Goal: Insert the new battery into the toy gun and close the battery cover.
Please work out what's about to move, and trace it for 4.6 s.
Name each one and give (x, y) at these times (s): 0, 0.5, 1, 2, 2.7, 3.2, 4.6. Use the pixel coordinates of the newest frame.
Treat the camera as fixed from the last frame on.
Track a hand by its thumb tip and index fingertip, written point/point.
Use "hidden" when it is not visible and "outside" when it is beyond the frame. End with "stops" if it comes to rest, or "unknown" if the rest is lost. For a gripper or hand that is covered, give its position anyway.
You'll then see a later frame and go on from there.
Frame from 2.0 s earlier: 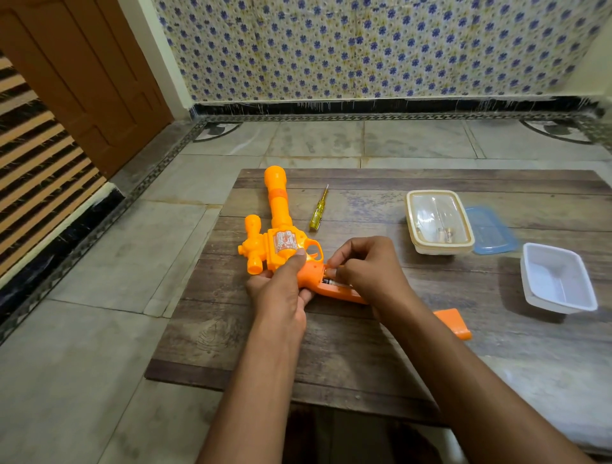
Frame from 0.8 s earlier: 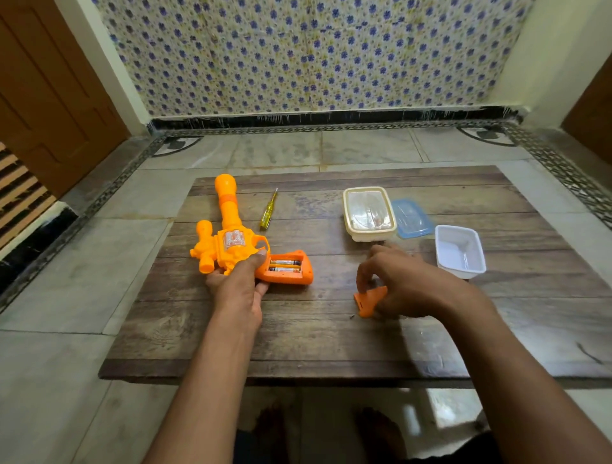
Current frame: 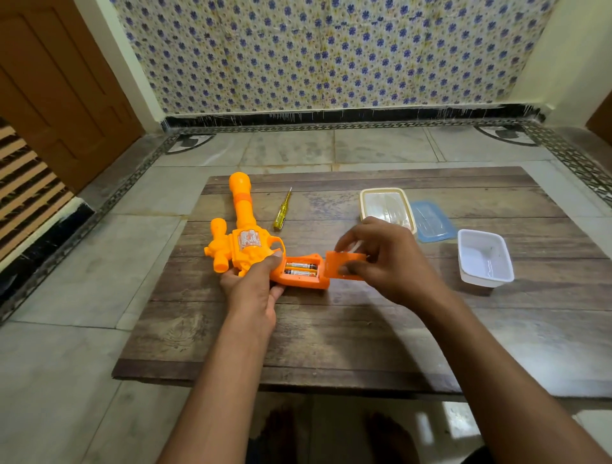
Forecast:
orange battery cover: (343, 265) (306, 263) (303, 277) (300, 272) (296, 271) (307, 268) (307, 268)
right hand: (343, 269)/(337, 252) (303, 276)/(298, 259) (292, 295)/(289, 272) (289, 279)/(289, 266) (297, 277)/(294, 269) (291, 278)/(292, 252) (373, 317)/(364, 322)

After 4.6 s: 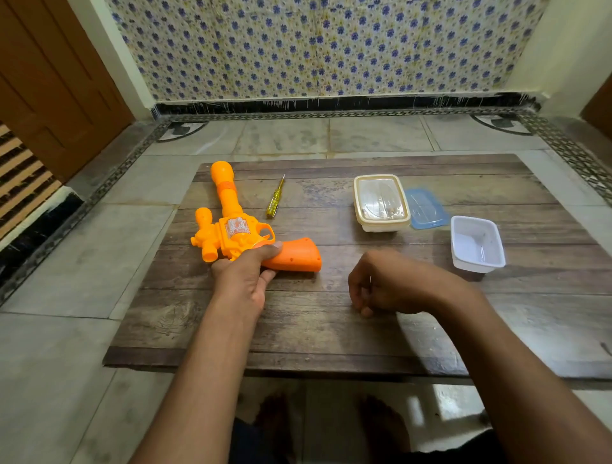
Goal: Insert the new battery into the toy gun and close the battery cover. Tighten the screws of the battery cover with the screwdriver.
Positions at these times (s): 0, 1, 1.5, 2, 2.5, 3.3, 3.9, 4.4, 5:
yellow screwdriver: (275, 197) (275, 197) (275, 197) (275, 197) (275, 197) (275, 197) (280, 195) (342, 202) (330, 201)
tiny metal screw: (361, 313) (289, 253) (288, 259) (293, 259) (288, 255) (288, 258) (287, 258) (289, 261) (302, 254)
left hand: (280, 242)/(246, 240) (281, 245)/(251, 240) (282, 245)/(252, 243) (282, 245)/(255, 238) (281, 244)/(252, 241) (276, 240)/(245, 239) (275, 240)/(245, 236) (276, 242)/(249, 230) (291, 245)/(277, 237)
right hand: (365, 303)/(357, 308) (294, 255)/(286, 252) (289, 264)/(290, 257) (298, 266)/(294, 260) (290, 258)/(293, 250) (294, 201)/(271, 195) (287, 199)/(271, 189) (329, 198)/(320, 192) (319, 208)/(311, 205)

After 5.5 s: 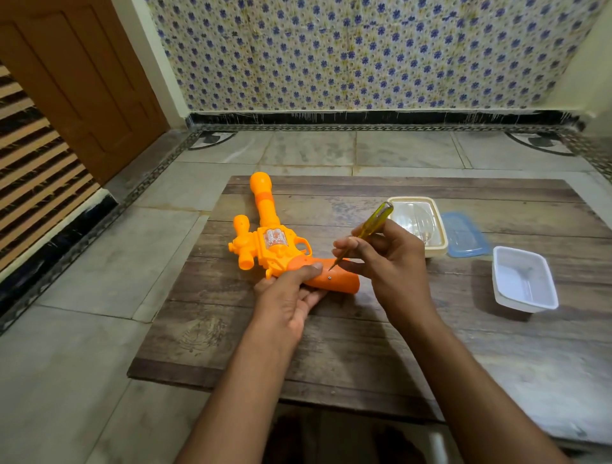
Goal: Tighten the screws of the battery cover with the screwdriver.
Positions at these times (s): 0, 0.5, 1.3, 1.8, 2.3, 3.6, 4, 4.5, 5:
yellow screwdriver: (364, 233) (361, 238) (337, 241) (345, 239) (339, 242) (340, 246) (337, 246) stops
right hand: (354, 239)/(354, 238) (353, 239)/(352, 243) (326, 261)/(336, 201) (326, 259)/(344, 202) (332, 234)/(343, 207) (338, 228)/(338, 208) (331, 230)/(335, 213) (327, 233)/(331, 207) (333, 233)/(329, 210)

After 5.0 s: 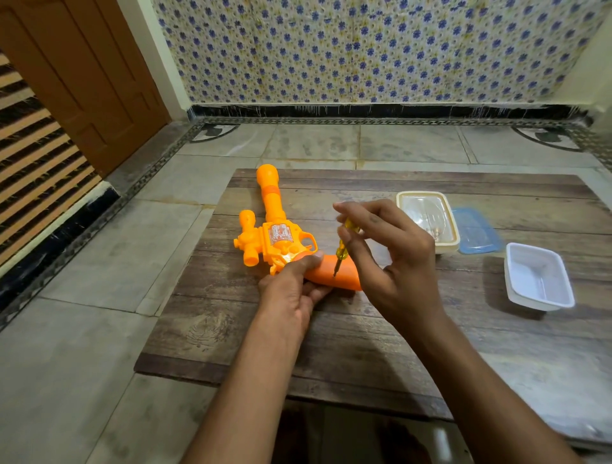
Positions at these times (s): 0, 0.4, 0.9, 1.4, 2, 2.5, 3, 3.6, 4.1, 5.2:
right hand: (345, 228)/(342, 204) (347, 227)/(349, 199) (354, 228)/(342, 200) (337, 233)/(341, 209) (351, 230)/(341, 209) (345, 232)/(340, 209) (340, 235)/(335, 212) (340, 232)/(337, 212) (328, 233)/(335, 215) (334, 236)/(326, 211)

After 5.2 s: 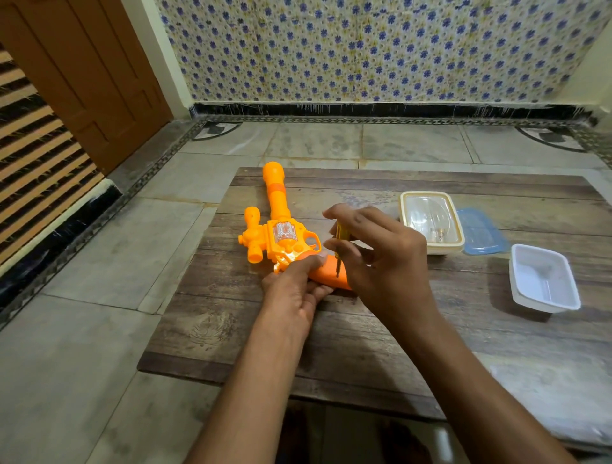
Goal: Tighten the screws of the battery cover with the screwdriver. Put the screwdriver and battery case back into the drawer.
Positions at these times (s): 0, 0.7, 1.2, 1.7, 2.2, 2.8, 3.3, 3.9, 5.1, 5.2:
orange toy gun: (285, 236) (284, 238) (272, 242) (274, 245) (268, 250) stops
orange battery cover: (338, 273) (344, 274) (330, 277) (327, 290) stops
yellow screwdriver: (341, 242) (352, 240) (343, 241) (342, 230) stops
blue plastic lid: (481, 232) (481, 232) (481, 232) (481, 232) (481, 232) (481, 232) (481, 232) (470, 211) (569, 282) (567, 283)
white plastic container: (544, 278) (544, 278) (544, 278) (544, 278) (544, 278) (544, 278) (544, 278) (544, 278) (567, 285) (570, 286)
tiny metal screw: (338, 276) (337, 278) (320, 282) (317, 295) (310, 299) stops
left hand: (325, 259)/(309, 254) (327, 259)/(310, 256) (310, 259)/(275, 249) (308, 266)/(277, 255) (301, 264)/(270, 264) (336, 267)/(307, 247) (440, 290)/(430, 263) (438, 289)/(432, 263) (537, 282)/(528, 263) (538, 284)/(539, 269)
right hand: (339, 236)/(332, 211) (341, 232)/(351, 204) (351, 235)/(341, 226) (349, 240)/(339, 230) (336, 250)/(339, 244) (400, 252)/(397, 237) (487, 241)/(479, 213) (470, 232)/(484, 225) (579, 266)/(588, 273) (579, 266)/(590, 279)

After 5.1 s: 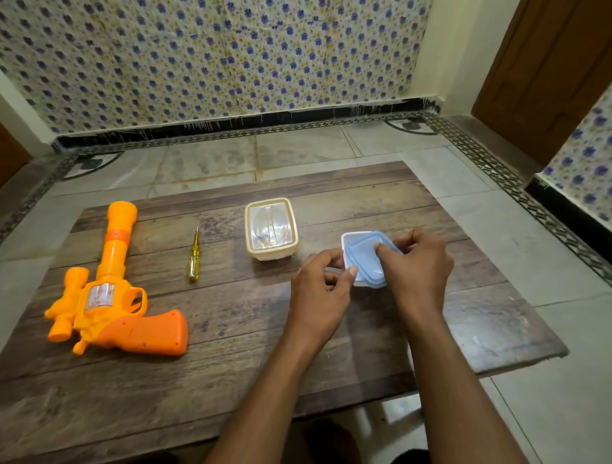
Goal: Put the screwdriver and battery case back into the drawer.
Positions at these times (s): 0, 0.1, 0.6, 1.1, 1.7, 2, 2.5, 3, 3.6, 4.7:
yellow screwdriver: (194, 256) (194, 256) (194, 256) (194, 256) (194, 256) (194, 256) (194, 256) (194, 256) (195, 232) (212, 262)
blue plastic lid: (374, 258) (373, 259) (357, 266) (351, 269) (301, 281) (266, 283) (245, 287) (253, 285) (262, 278) (238, 279)
white plastic container: (366, 262) (367, 263) (357, 272) (352, 275) (301, 287) (265, 289) (244, 292) (253, 291) (262, 283) (237, 284)
left hand: (353, 264)/(348, 248) (355, 265)/(353, 252) (342, 285)/(338, 261) (343, 269)/(337, 273) (280, 257)/(288, 258) (240, 256)/(257, 266) (222, 252)/(231, 284) (229, 248)/(247, 274) (192, 236)/(177, 237) (214, 253)/(230, 273)
right hand: (384, 242)/(391, 246) (384, 241)/(394, 250) (374, 236)/(382, 249) (364, 235)/(371, 248) (314, 241)/(325, 261) (284, 239)/(287, 268) (270, 228)/(266, 276) (270, 235)/(270, 277) (274, 237)/(278, 267) (254, 229)/(265, 269)

